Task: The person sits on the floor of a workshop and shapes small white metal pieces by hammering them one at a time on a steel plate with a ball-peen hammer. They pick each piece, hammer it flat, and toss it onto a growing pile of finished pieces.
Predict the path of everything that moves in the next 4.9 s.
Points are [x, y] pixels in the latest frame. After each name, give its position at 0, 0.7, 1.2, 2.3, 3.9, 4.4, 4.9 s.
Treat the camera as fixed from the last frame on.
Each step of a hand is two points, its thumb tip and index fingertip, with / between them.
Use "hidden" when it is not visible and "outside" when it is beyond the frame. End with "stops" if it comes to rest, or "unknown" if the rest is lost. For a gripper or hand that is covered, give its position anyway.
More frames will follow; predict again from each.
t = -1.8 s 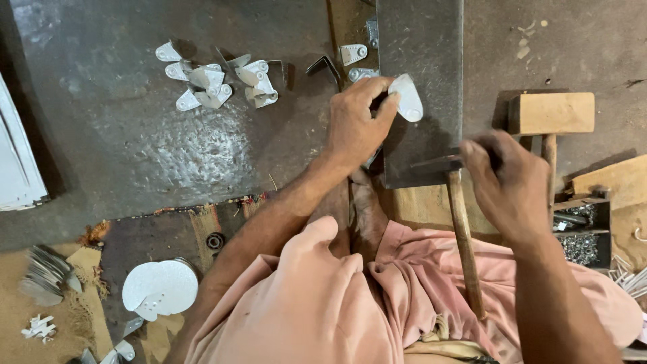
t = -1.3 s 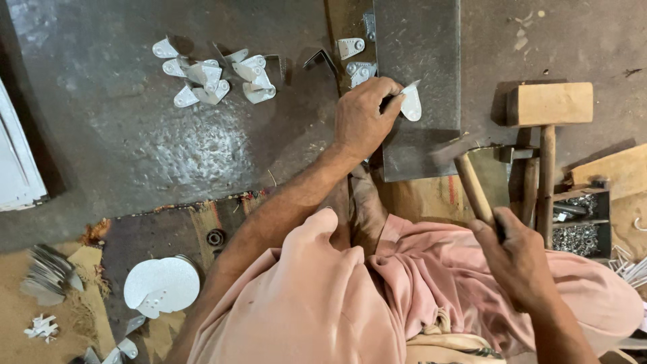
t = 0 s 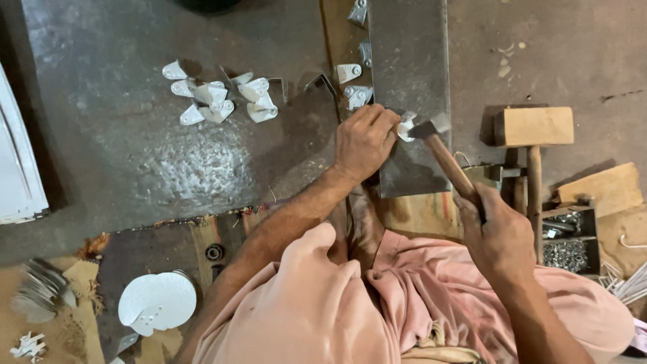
steel hammer with wooden handle: [452, 169] [459, 195] [449, 219] [449, 219] [444, 170] [437, 219] [437, 219]
small white bent metal bracket: [406, 126] [402, 121] [397, 127] [400, 110] [397, 121] [229, 90] [278, 89]
left hand: [395, 126]/[394, 121] [389, 122]/[396, 115] [390, 121]/[386, 111] [396, 105]/[388, 101] [384, 118]/[380, 115] [239, 103]/[229, 83] [270, 98]/[266, 75]
right hand: [461, 203]/[471, 192] [455, 222]/[456, 234] [430, 263]/[413, 254] [470, 143]/[478, 146] [448, 194]/[457, 201] [548, 229]/[554, 226] [496, 227]/[506, 231]

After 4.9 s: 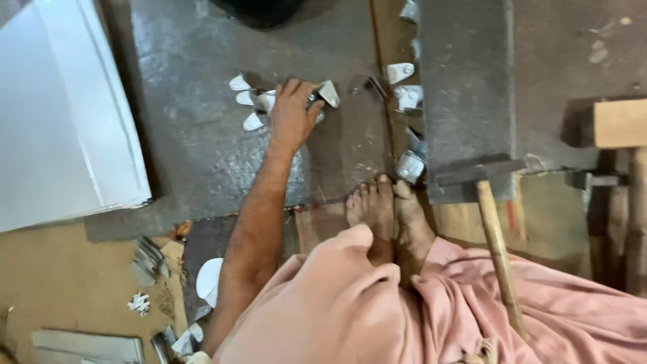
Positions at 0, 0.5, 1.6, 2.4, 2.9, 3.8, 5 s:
steel hammer with wooden handle: [495, 233] [495, 233] [495, 233] [495, 233] [495, 233] [511, 172] [517, 239]
small white bent metal bracket: [328, 94] hidden [276, 80] stops
small white bent metal bracket: [409, 167] [409, 167] [378, 121] [461, 133] [453, 114] [455, 122] hidden
left hand: [322, 103]/[319, 80] [318, 100]/[324, 82] [383, 121]/[383, 105] [445, 129]/[448, 119] [441, 111]/[433, 107] [448, 120]/[441, 115] [453, 109]/[462, 104]
right hand: [585, 243]/[602, 250] [610, 264]/[613, 268] [508, 153]/[509, 148] [469, 149]/[469, 145] [490, 244]/[518, 242] [525, 212]/[545, 209] [550, 245]/[537, 249]

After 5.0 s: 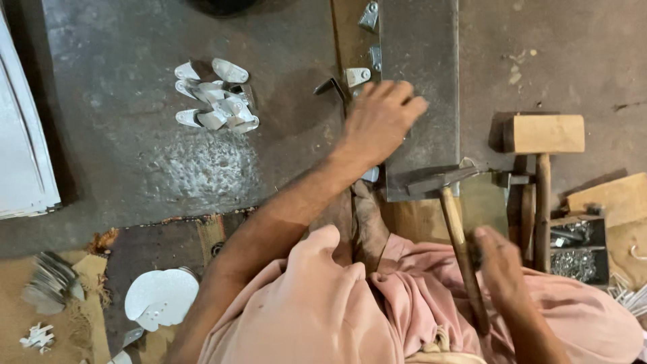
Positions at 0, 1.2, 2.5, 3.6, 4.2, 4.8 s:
steel hammer with wooden handle: [457, 233] [457, 233] [461, 166] [540, 192] [474, 174] [522, 176]
small white bent metal bracket: hidden [400, 101] [409, 125] stops
left hand: [406, 114]/[415, 110] [388, 101]/[380, 94] [401, 120]/[397, 116] [396, 119]/[393, 119] stops
right hand: [481, 237]/[470, 240] [415, 132]/[425, 125] [468, 203]/[479, 195] [471, 190]/[481, 196] [479, 212]/[492, 218] [512, 211]/[512, 221]

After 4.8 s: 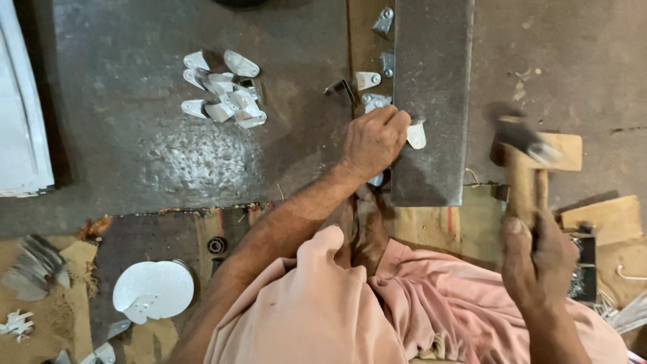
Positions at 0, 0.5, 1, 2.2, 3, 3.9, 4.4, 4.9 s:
steel hammer with wooden handle: [523, 190] [475, 186] [455, 183] [560, 175] [455, 224] stops
small white bent metal bracket: [416, 133] [416, 134] [414, 134] [354, 105] [251, 119] stops
small white bent metal bracket: [376, 179] [376, 179] [376, 179] [376, 179] [375, 178] [352, 135] [402, 148] [413, 184]
left hand: [404, 125]/[398, 126] [404, 129]/[399, 127] [403, 128]/[399, 128] [342, 105]/[350, 91] [365, 175]/[374, 168] [359, 139]/[361, 118] [393, 167]/[399, 137] [402, 181]/[407, 168]
right hand: [511, 223]/[510, 233] [477, 212]/[488, 213] [465, 215]/[477, 214] [511, 177]/[506, 181] [501, 259]/[497, 246] [427, 146]/[434, 141] [419, 168]/[425, 153] [414, 194]/[414, 188]

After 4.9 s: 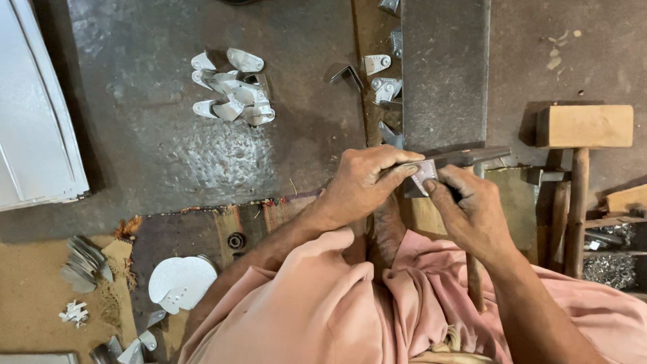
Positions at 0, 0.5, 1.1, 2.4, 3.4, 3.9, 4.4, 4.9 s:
steel hammer with wooden handle: [471, 222] [471, 222] [489, 179] [476, 175] [480, 237] [480, 237] [480, 237] [503, 226]
small white bent metal bracket: [423, 175] [423, 107] [429, 117] [425, 117] [423, 105] [425, 117] [423, 107] [430, 112]
left hand: [414, 171]/[419, 156] [416, 103]/[410, 93] [420, 111]/[413, 108] [412, 111]/[413, 105] [414, 104]/[424, 90] [422, 106]/[434, 78] [411, 101]/[409, 90] [419, 108]/[417, 99]
right hand: [430, 184]/[430, 177] [456, 222]/[486, 212] [498, 223]/[506, 223] [483, 210]/[490, 218] [517, 231]/[512, 233] [456, 148]/[462, 141] [488, 177]/[507, 172] [498, 255]/[502, 261]

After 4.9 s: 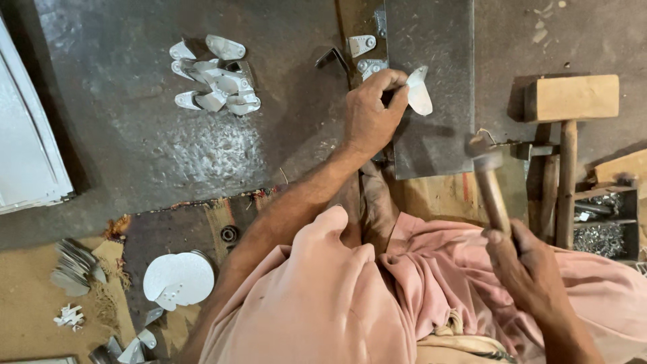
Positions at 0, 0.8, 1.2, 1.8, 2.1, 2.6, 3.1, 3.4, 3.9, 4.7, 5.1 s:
steel hammer with wooden handle: [494, 202] [469, 156] [472, 156] [512, 169] [515, 188] [467, 201] [467, 201] [467, 201] [467, 201] [480, 183] [486, 154]
small white bent metal bracket: [418, 91] [421, 105] [420, 106] [417, 107] [418, 106] [254, 64] [280, 41] stops
small white bent metal bracket: hidden hidden hidden hidden hidden [375, 138] [338, 102] [359, 92] [433, 109] [417, 95] [419, 100]
left hand: [406, 88]/[404, 80] [415, 98]/[410, 94] [409, 100]/[409, 95] [405, 101]/[403, 98] [406, 102]/[403, 101] [355, 126]/[343, 110] [344, 112]/[343, 104] [359, 92]/[362, 92] [421, 96]/[420, 85] [411, 91]/[403, 86] [410, 97]/[404, 94]
right hand: [491, 232]/[495, 238] [481, 196]/[496, 192] [479, 196]/[496, 196] [507, 200]/[509, 205] [476, 192]/[495, 188] [516, 207]/[510, 196] [494, 181]/[494, 181] [434, 117]/[439, 114] [441, 120]/[439, 115] [477, 224]/[493, 226] [493, 196]/[502, 191]

